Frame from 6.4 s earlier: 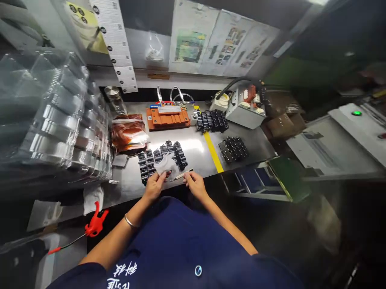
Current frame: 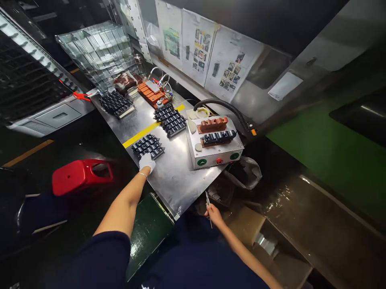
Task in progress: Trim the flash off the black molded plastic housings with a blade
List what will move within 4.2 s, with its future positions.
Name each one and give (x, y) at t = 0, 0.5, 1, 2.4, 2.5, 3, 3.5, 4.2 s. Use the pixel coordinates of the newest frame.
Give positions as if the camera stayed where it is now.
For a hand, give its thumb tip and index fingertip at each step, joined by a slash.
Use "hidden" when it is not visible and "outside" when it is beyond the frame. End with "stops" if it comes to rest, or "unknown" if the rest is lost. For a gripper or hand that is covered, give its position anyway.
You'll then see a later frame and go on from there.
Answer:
slim trimming knife: (209, 206) (202, 178) (160, 210) (84, 277) (82, 283) (94, 284) (100, 280) outside
black molded plastic housing: (153, 153) (173, 182) (119, 239) outside outside outside outside outside
black ribbed plastic housing: hidden (167, 176) (118, 221) outside outside outside outside outside
left hand: (158, 158)/(154, 155) (170, 187)/(171, 182) (65, 248)/(94, 224) outside outside outside outside outside
right hand: (202, 205)/(202, 207) (194, 179)/(195, 186) (142, 216)/(149, 203) outside/(92, 272) outside/(93, 278) outside/(106, 279) outside/(111, 272) outside

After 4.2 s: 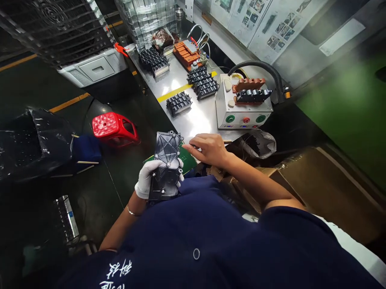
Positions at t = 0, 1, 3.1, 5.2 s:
black molded plastic housing: (165, 173) (164, 174) (192, 165) (279, 194)
black ribbed plastic housing: (168, 144) (168, 146) hidden (325, 159)
right hand: (183, 148)/(193, 151) (182, 153)/(196, 153) (197, 165)/(201, 167) (284, 199)/(270, 202)

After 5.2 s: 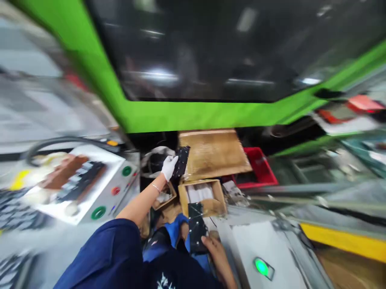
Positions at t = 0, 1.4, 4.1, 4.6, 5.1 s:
black molded plastic housing: (197, 228) (175, 215) hidden hidden hidden
black ribbed plastic housing: (182, 161) (56, 173) stops
left hand: (169, 156)/(169, 156) (146, 161)/(141, 157) unknown
right hand: (202, 236)/(203, 247) (179, 225)/(187, 232) unknown

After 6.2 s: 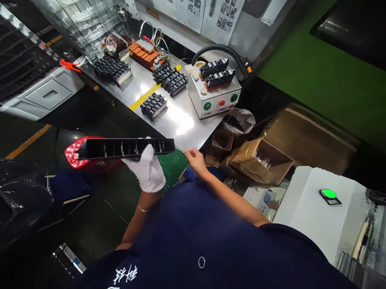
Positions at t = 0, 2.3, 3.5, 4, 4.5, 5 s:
slim trimming knife: (182, 150) (187, 151) (191, 148) (194, 157) (193, 153) (187, 144)
black molded plastic housing: (127, 149) (156, 147) (161, 174) (163, 185) (163, 184) (170, 176)
left hand: (151, 144)/(118, 139) (158, 147)/(158, 147) (160, 165)/(171, 180) (166, 174)/(175, 191) (167, 173)/(175, 192) (175, 169)/(177, 170)
right hand: (183, 152)/(184, 157) (186, 152)/(187, 156) (193, 152)/(193, 151) (198, 160)/(197, 158) (191, 154)/(191, 152) (186, 144)/(193, 156)

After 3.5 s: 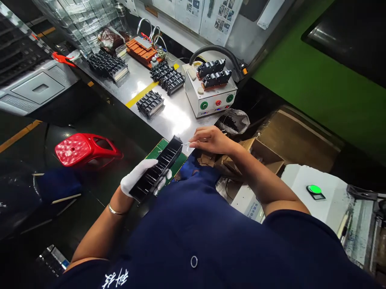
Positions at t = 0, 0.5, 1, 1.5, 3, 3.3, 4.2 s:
slim trimming knife: (188, 144) (191, 152) (189, 148) (184, 140) (189, 157) (188, 153) hidden
black molded plastic housing: (157, 169) (159, 179) (159, 178) (166, 171) (171, 162) (164, 161) (172, 174)
left hand: (157, 159)/(168, 174) (163, 168)/(171, 185) (164, 167)/(171, 186) (172, 163)/(174, 165) (177, 173)/(171, 158) (173, 167)/(164, 155) (172, 175)/(180, 165)
right hand: (190, 147)/(190, 146) (194, 155)/(193, 153) (188, 149)/(188, 148) (183, 140)/(190, 152) (182, 171)/(199, 166) (191, 152)/(191, 159) (187, 170)/(206, 167)

